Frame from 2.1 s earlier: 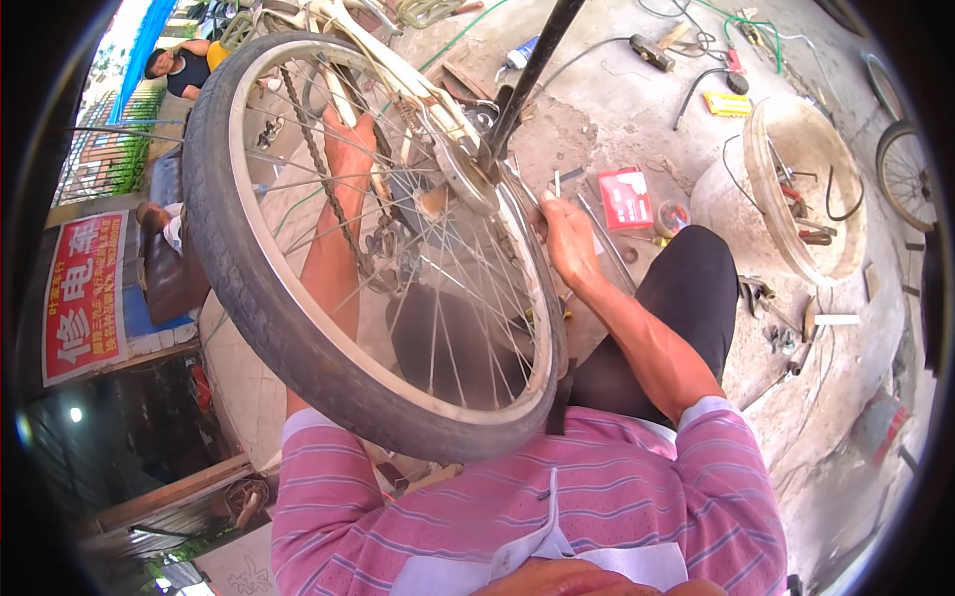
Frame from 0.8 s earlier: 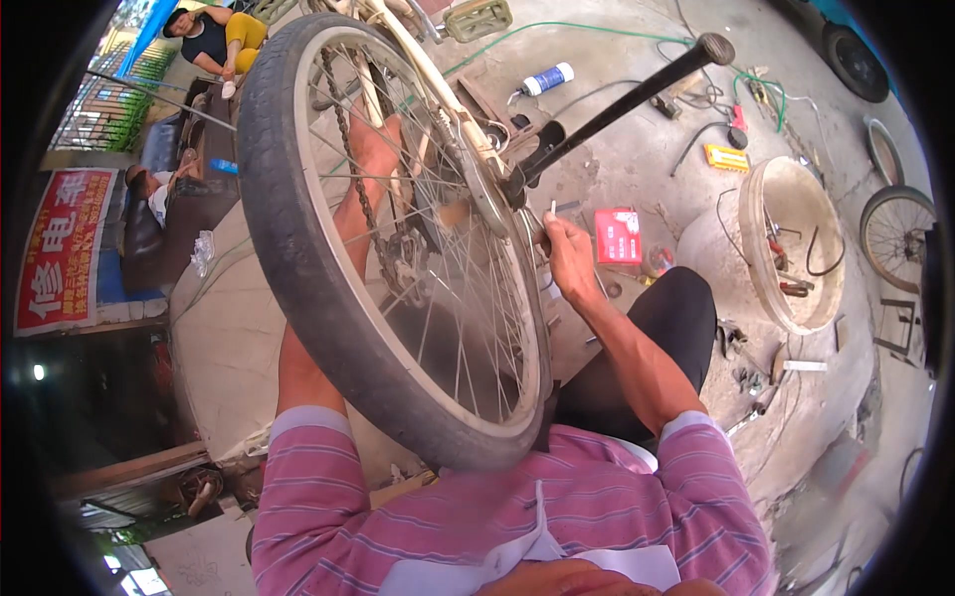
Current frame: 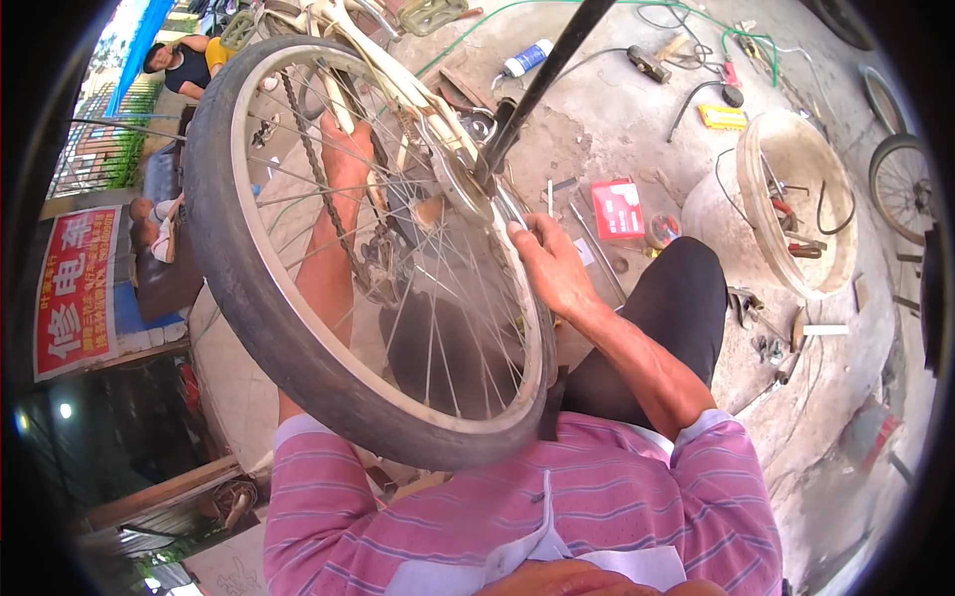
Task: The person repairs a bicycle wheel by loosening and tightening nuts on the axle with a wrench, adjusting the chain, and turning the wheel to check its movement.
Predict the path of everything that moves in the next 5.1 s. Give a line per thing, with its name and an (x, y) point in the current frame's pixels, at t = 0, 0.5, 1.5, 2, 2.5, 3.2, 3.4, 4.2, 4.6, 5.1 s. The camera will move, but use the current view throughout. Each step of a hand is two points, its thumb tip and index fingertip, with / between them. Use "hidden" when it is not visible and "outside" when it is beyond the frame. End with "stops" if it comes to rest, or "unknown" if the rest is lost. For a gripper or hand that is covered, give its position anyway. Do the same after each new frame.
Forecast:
silver open-end wrench: (512, 212) (515, 191) (514, 208) (523, 205) (518, 177) (517, 205) (538, 193) (503, 180) (522, 204) (543, 188)
right hand: (518, 226)/(523, 230) (529, 191)/(520, 214) (525, 214)/(524, 232) (543, 205)/(535, 232) (518, 166)/(512, 182) (522, 220)/(527, 228) (553, 203)/(542, 226) (511, 173)/(508, 190) (520, 226)/(526, 231) (557, 201)/(547, 226)

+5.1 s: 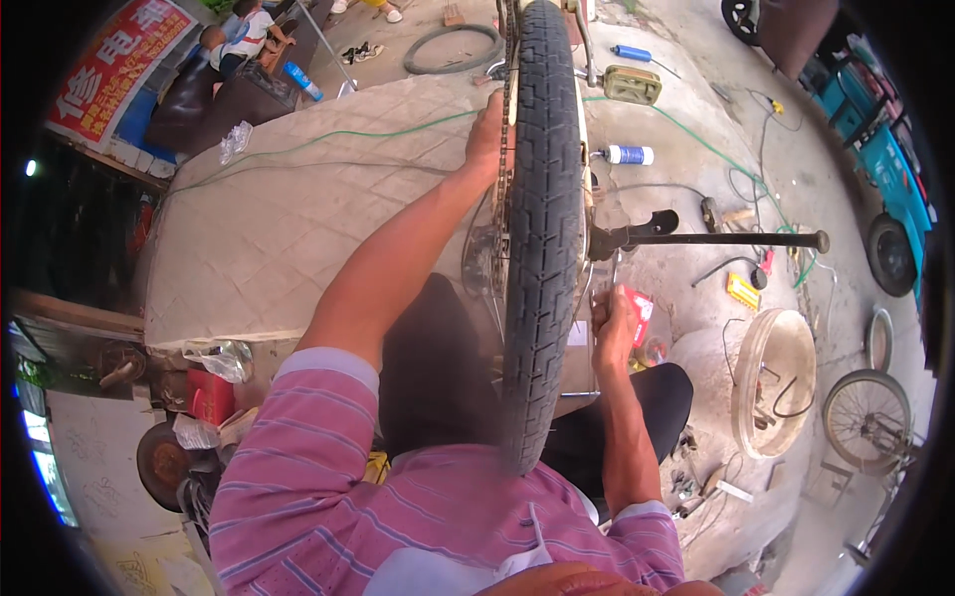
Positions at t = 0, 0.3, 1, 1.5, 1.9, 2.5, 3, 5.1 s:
bicycle rear wheel with black tire: (543, 235) (540, 241) (527, 240) (546, 253) (546, 253) (546, 253) (541, 265) (512, 270)
silver open-end wrench: (615, 276) (675, 300) (592, 486) (636, 425) (657, 394) (645, 392) (572, 429) hidden
left hand: (527, 118)/(513, 97) (534, 116)/(513, 93) (534, 107)/(519, 92) (524, 106)/(517, 94) (518, 107)/(533, 108) (523, 117)/(534, 117) (524, 118)/(533, 117) (360, 147)/(438, 110)
right hand: (620, 291)/(599, 304) (637, 300)/(622, 289) (583, 482)/(585, 473) (643, 413)/(619, 404) (622, 390)/(615, 365) (609, 389)/(601, 363) (502, 438)/(582, 338) unknown

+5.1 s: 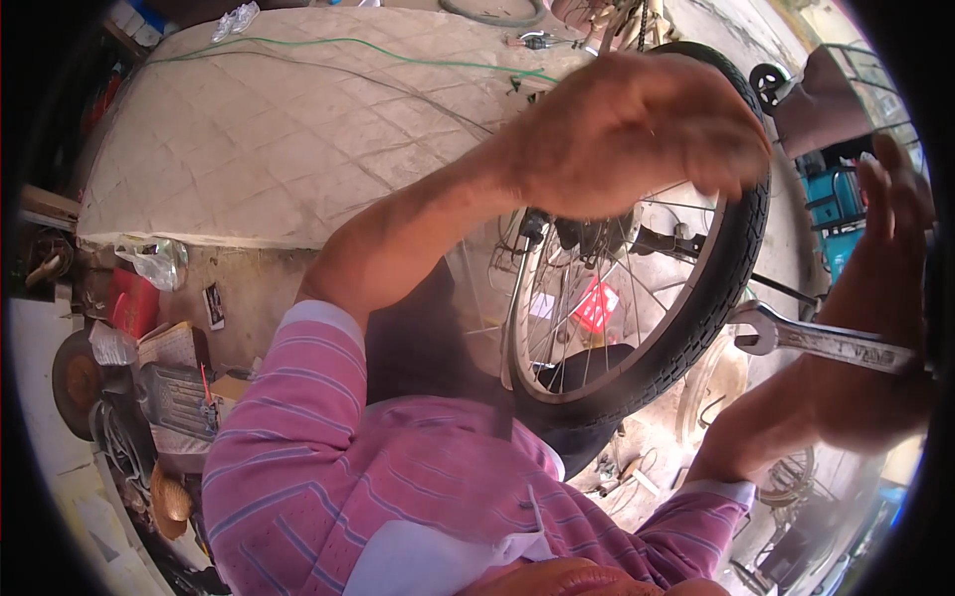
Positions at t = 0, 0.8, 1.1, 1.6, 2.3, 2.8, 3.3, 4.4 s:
bicycle rear wheel with black tire: (639, 250) (628, 230) (628, 230) (629, 221) (616, 222) (617, 227) (630, 232) (618, 224)
silver open-end wrench: hidden (467, 170) (476, 184) (479, 196) (501, 189) (522, 214) (517, 214) (524, 219)
left hand: (740, 155)/(751, 155) (480, 195)/(485, 208) (480, 208)/(482, 223) (478, 223)/(485, 231) (483, 206)/(495, 225) (502, 227)/(509, 234) (499, 231)/(504, 215) (510, 237)/(521, 221)

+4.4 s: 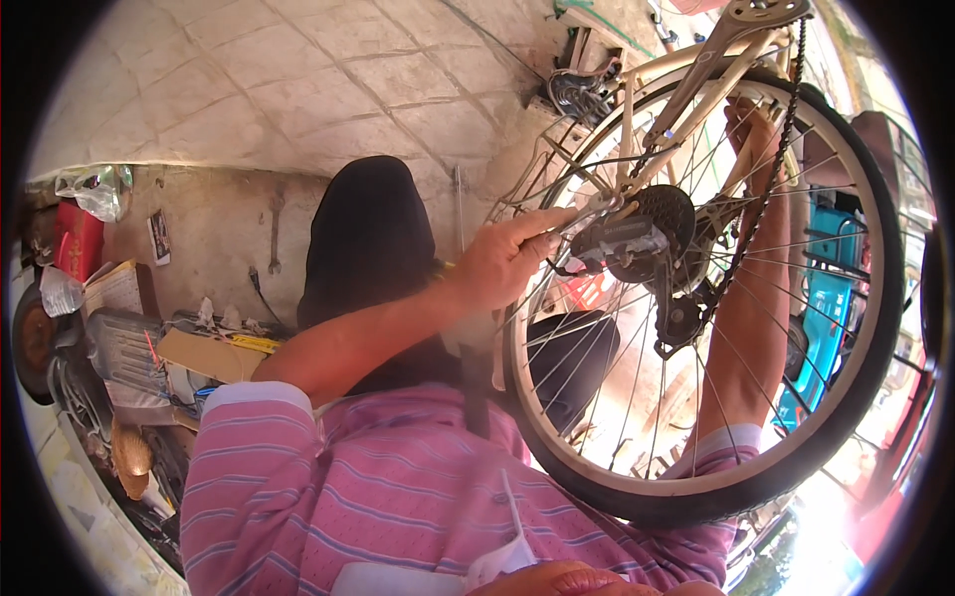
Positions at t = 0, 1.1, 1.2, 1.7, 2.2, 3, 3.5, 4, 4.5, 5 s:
bicycle rear wheel with black tire: (698, 291) (719, 298) (724, 297) (736, 300) (743, 305) (739, 302) (732, 319) (722, 297) stops
silver open-end wrench: (575, 221) (585, 260) (593, 243) (667, 225) (621, 123) (605, 127) (608, 139) (553, 166) (527, 224) (545, 182)
left hand: (553, 240)/(569, 219) (581, 284)/(589, 256) (586, 277)/(587, 247) (656, 258)/(655, 243) (680, 45)/(662, 73) (671, 70)/(645, 76) (686, 78)/(664, 85) (559, 113)/(552, 128) (523, 218)/(529, 238) (536, 148)/(538, 160)

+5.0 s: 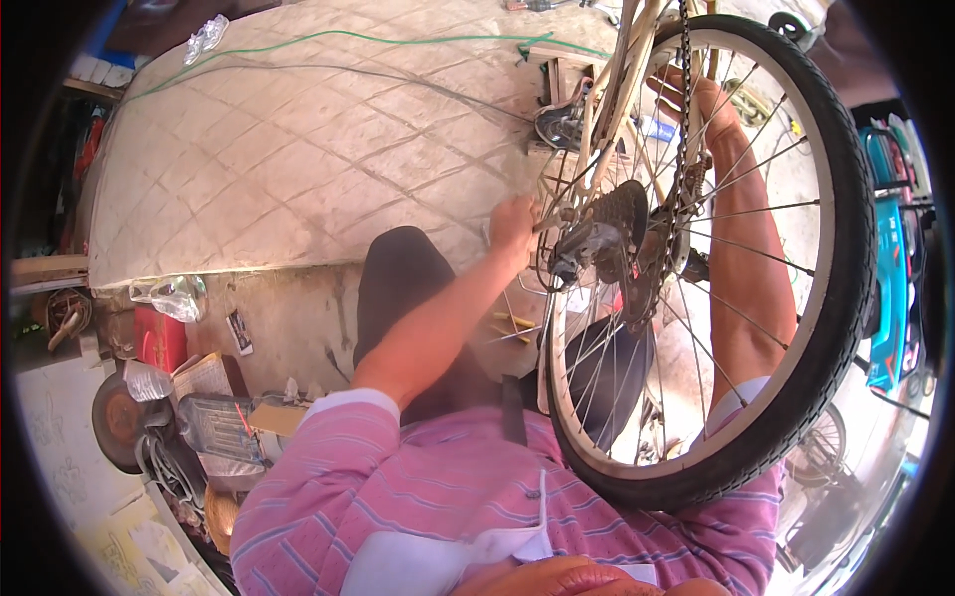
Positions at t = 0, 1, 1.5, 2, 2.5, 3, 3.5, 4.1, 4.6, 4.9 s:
bicycle rear wheel with black tire: (707, 261) (685, 269) (564, 209) (612, 230) (676, 259) (694, 250) (717, 273) (726, 279) (710, 258) (709, 259)
silver open-end wrench: (546, 221) (609, 255) (577, 253) (555, 253) (539, 252) (544, 248) (552, 262) (564, 250) (523, 238) (539, 236)
left hand: (529, 193)/(534, 203) (595, 296)/(601, 274) (618, 186)/(614, 195) (583, 240)/(555, 247) (543, 283)/(546, 252) (542, 273)/(539, 250) (546, 285)/(540, 268) (546, 269)/(541, 255) (516, 264)/(526, 251) (522, 279)/(530, 242)

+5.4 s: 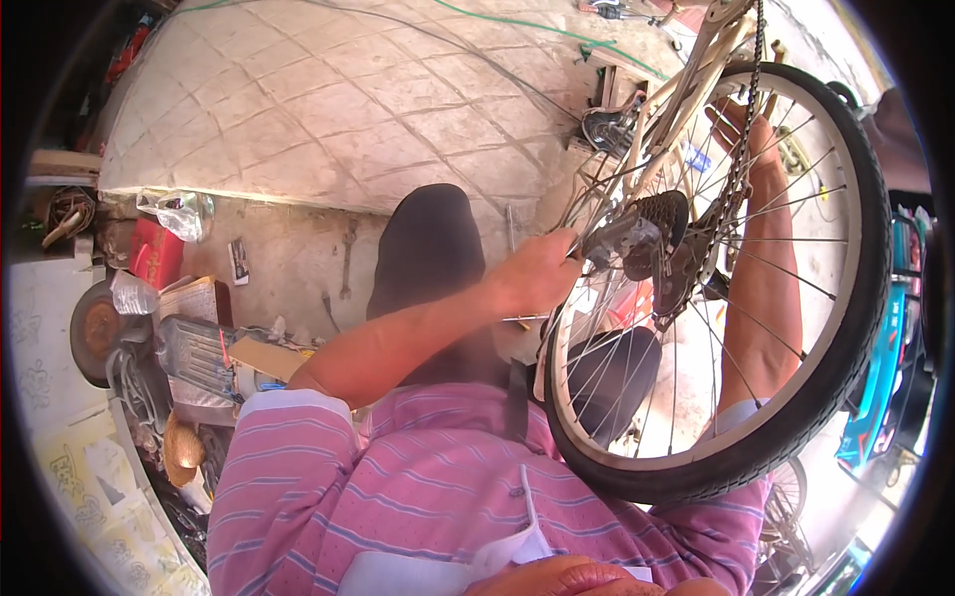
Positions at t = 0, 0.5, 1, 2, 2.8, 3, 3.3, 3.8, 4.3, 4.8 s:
bicycle rear wheel with black tire: (716, 280) (726, 296) (723, 289) (690, 247) (671, 255) stops
silver open-end wrench: (585, 231) (580, 239) (578, 227) hidden (574, 126) (656, 173) (854, 460) hidden (846, 483) (848, 380)
left hand: (574, 258)/(567, 254) (571, 257)/(566, 252) (569, 250)/(564, 245) (494, 243)/(502, 237) (581, 184)/(600, 170) (644, 237)/(668, 205) (815, 490)/(847, 401) unknown
right hand: (742, 104)/(720, 99) (749, 105)/(723, 98) (744, 100)/(720, 96) (763, 116)/(743, 109) (654, 428)/(643, 387) (620, 426)/(610, 402) (637, 416)/(625, 395) (639, 416)/(627, 399) (667, 429)/(663, 411) (710, 422)/(727, 428)

